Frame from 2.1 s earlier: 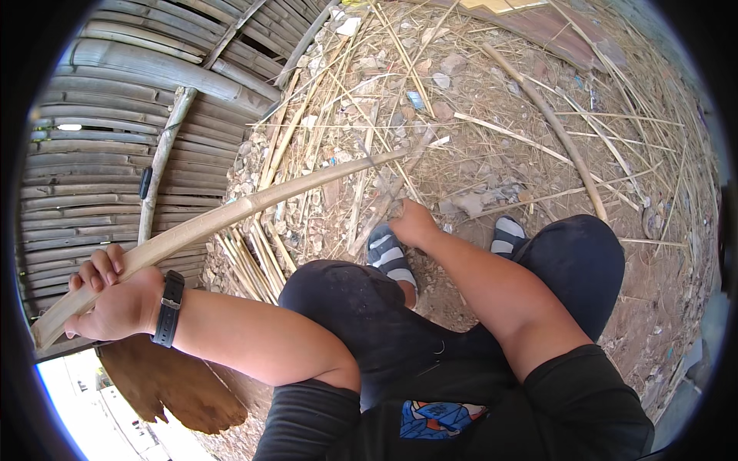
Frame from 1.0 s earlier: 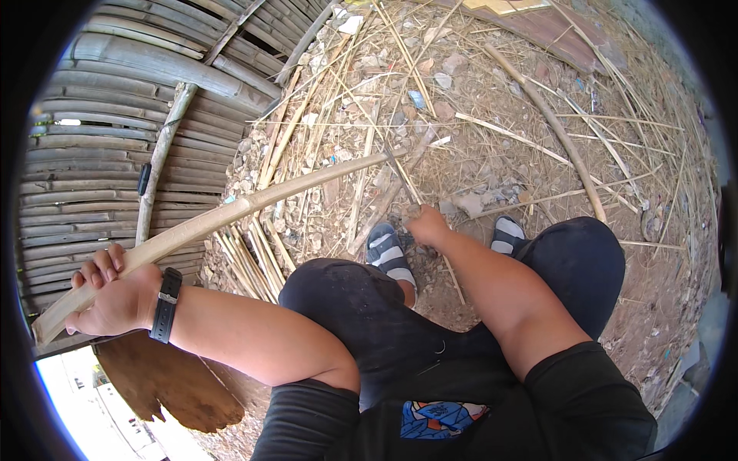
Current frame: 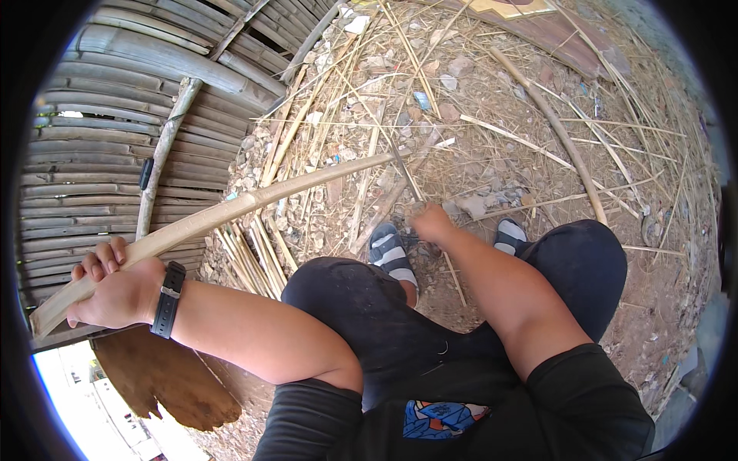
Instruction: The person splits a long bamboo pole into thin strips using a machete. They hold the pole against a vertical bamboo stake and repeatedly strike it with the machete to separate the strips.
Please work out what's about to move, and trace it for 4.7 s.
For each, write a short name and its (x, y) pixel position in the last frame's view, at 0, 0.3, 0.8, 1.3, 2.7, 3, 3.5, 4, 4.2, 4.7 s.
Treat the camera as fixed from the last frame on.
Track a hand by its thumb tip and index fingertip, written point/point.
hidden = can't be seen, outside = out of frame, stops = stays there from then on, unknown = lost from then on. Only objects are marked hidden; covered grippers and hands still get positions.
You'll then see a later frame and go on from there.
machete with wooden handle: (406, 176) (354, 181) (368, 182) (392, 182) (324, 180) (405, 176) (408, 178) (377, 177) (357, 172) (344, 168)
right hand: (413, 221)/(422, 212) (382, 229)/(388, 210) (392, 229)/(398, 215) (402, 226)/(411, 215) (366, 229)/(369, 211) (411, 224)/(414, 215) (406, 225)/(410, 223) (391, 224)/(395, 208) (374, 226)/(377, 214) (361, 221)/(366, 202)

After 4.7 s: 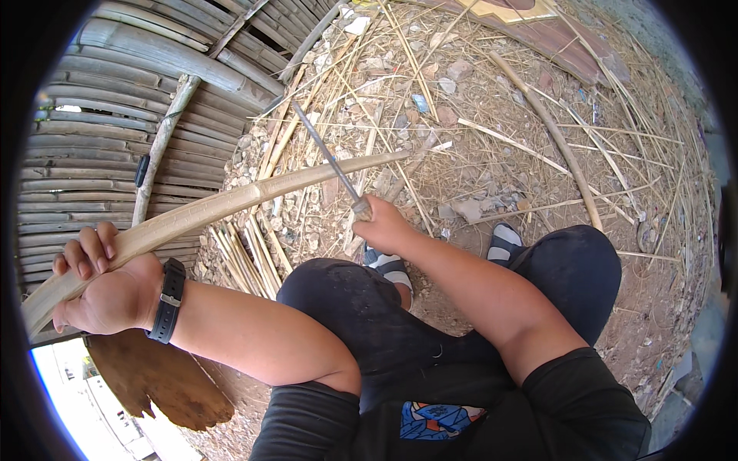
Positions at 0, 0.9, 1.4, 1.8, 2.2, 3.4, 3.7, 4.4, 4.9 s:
machete with wooden handle: (338, 171) (327, 171) (343, 168) (396, 181) (362, 199) (375, 177) (325, 157) (380, 171) (339, 157)
left hand: (54, 320)/(66, 261) (56, 322)/(69, 261) (51, 324)/(65, 258) (58, 319)/(75, 261) (59, 318)/(74, 262) (51, 328)/(63, 263) (53, 341)/(59, 270) (52, 337)/(63, 269) (55, 340)/(62, 280)
right hand: (355, 224)/(360, 205) (358, 228)/(361, 209) (363, 223)/(368, 206) (400, 223)/(407, 213) (381, 235)/(385, 219) (382, 219)/(388, 206) (355, 213)/(358, 197) (391, 223)/(398, 212) (367, 213)/(370, 198)

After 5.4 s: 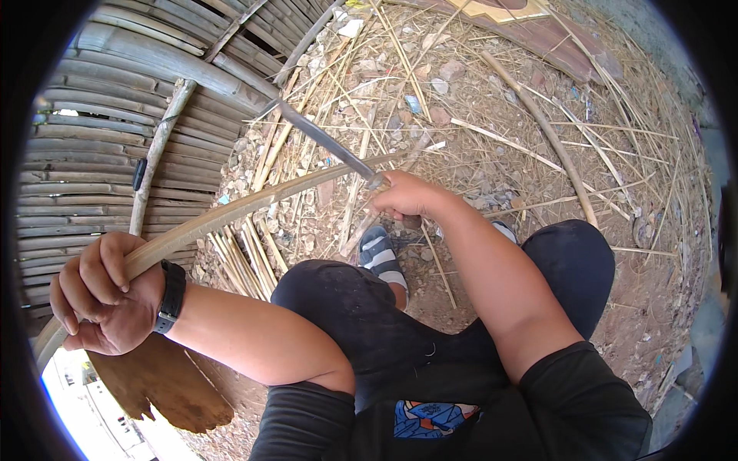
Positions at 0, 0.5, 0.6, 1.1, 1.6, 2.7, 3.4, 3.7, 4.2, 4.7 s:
flat split bamboo slat: (240, 206) (242, 199) (242, 194) (236, 193) (259, 202) (391, 131) (455, 157) (492, 174) (484, 173) (484, 173)
machete with wooden handle: (344, 154) (331, 154) (374, 161) (364, 169) (421, 94) (579, 194) (644, 175) (667, 173) (656, 177) (615, 61)
round hollow bamboo pole: (550, 130) (550, 130) (550, 130) (550, 130) (550, 130) (542, 133) (583, 130) (599, 140) (533, 110) (333, 44)
left hand: (70, 349)/(80, 328) (64, 348)/(69, 301) (61, 335)/(69, 286) (57, 333)/(66, 269) unknown
right hand: (379, 205)/(377, 196) (366, 212)/(365, 205) (390, 213)/(389, 207) (382, 218)/(384, 211) (413, 134)/(419, 132) (586, 226)/(592, 217) (649, 220)/(653, 210) (675, 231)/(679, 213) (659, 247)/(662, 228) (618, 134)/(616, 120)

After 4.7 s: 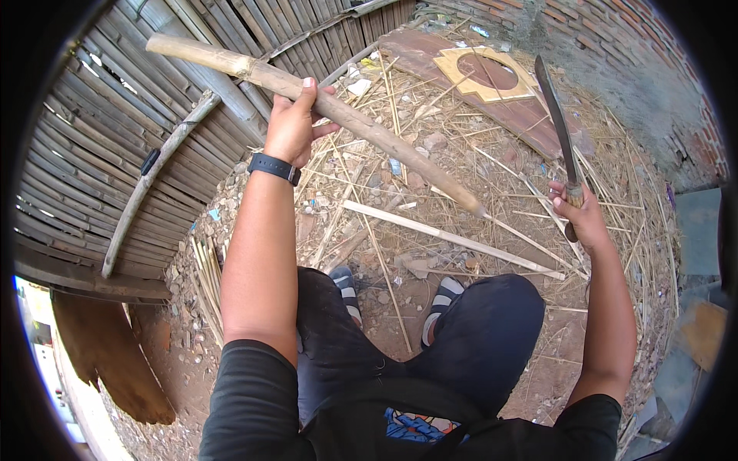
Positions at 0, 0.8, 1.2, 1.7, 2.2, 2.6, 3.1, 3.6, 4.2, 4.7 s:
machete with wooden handle: (563, 138) (432, 44) (260, 40) (259, 50) (267, 44) (263, 54) (260, 64) (258, 64) stops
round hollow bamboo pole: (340, 112) (279, 127) (302, 120) (304, 121) (309, 127) (307, 130) (306, 127) (305, 124) (304, 124) (235, 137)
left hand: (312, 79)/(310, 86) (302, 141)/(288, 135) (322, 147)/(309, 138) (322, 152)/(307, 136) (325, 161)/(306, 146) (327, 161)/(300, 154) (326, 161)/(300, 152) (325, 160)/(300, 150) (325, 159)/(300, 149) (283, 146)/(274, 146)
right hand: (556, 200)/(559, 188) (435, 128)/(447, 113) (273, 111)/(305, 110) (272, 116)/(300, 113) (280, 114)/(314, 108) (272, 123)/(310, 123) (270, 132)/(302, 131) (269, 128)/(297, 129) (255, 136)/(287, 135) (250, 139)/(295, 95)

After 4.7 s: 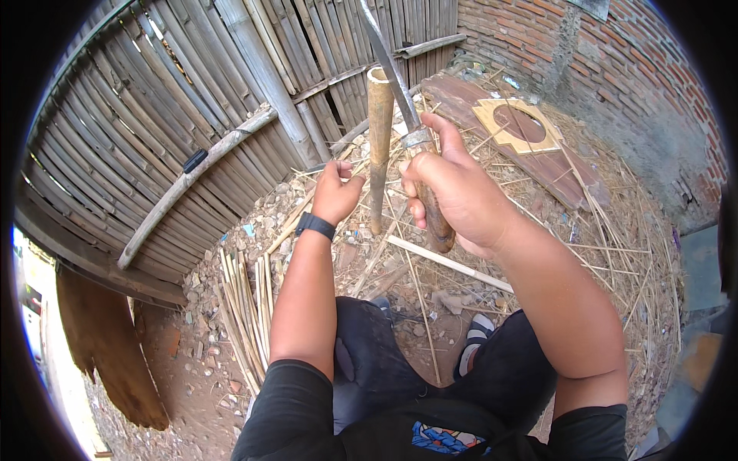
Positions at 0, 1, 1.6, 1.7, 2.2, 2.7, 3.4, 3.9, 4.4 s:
flat split bamboo slat: (467, 270) (467, 270) (467, 270) (467, 270) (467, 270) (467, 270) (513, 262) (530, 248) (669, 179)
machete with wooden handle: (401, 98) (324, 102) (288, 108) (298, 113) (302, 112) (288, 111) (265, 76) (321, 77) (397, 76)
round hollow bamboo pole: (379, 156) (360, 166) (341, 159) (342, 158) (346, 157) (375, 168) (357, 163) (395, 153) (421, 157)
left hand: (363, 174)/(349, 172) (293, 156)/(318, 172) (257, 184)/(269, 200) (261, 185)/(271, 202) (264, 180)/(257, 194) (248, 167)/(252, 192) (229, 136)/(237, 153) (284, 131)/(277, 164) (367, 115)/(331, 144)
right hand: (404, 162)/(420, 132) (373, 166)/(406, 115) (336, 179)/(345, 156) (337, 180)/(347, 156) (338, 178)/(351, 150) (520, 277)/(522, 262) (517, 305)/(516, 291) (538, 302)/(539, 296) (628, 263)/(622, 265)

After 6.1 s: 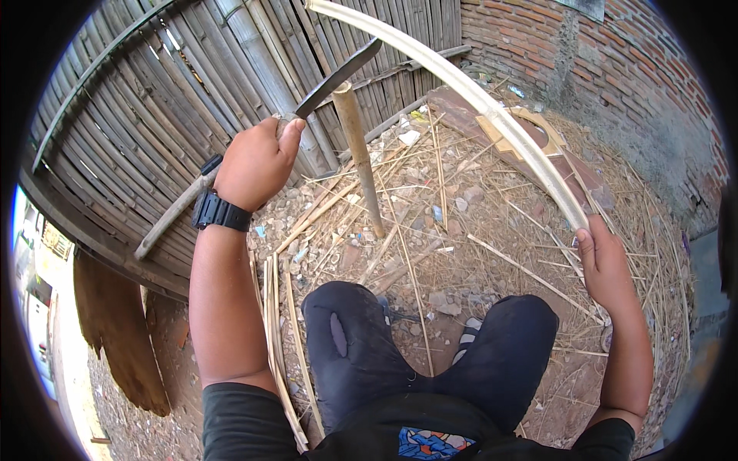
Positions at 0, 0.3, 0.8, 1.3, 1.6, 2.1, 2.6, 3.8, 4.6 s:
flat split bamboo slat: (490, 109) (534, 121) (590, 124) (593, 124) (505, 108) (487, 118) (482, 145) (477, 136) (586, 124)
machete with wooden handle: (326, 88) (325, 89) (316, 92) (319, 92) (320, 94) (332, 99) stops
left hand: (300, 120)/(275, 147) (299, 120)/(274, 147) (291, 125)/(268, 152) (296, 124)/(273, 152) (298, 125)/(275, 152) (312, 123)/(287, 151) (316, 121)/(288, 148) (308, 127)/(281, 150) (315, 127)/(290, 153)
right hand: (583, 231)/(587, 230) (578, 218)/(583, 220) (591, 198)/(585, 192) (581, 194)/(575, 190) (574, 196)/(572, 193) (564, 202)/(566, 201) (551, 225)/(555, 226) (561, 209)/(563, 213) (600, 174)/(593, 182)

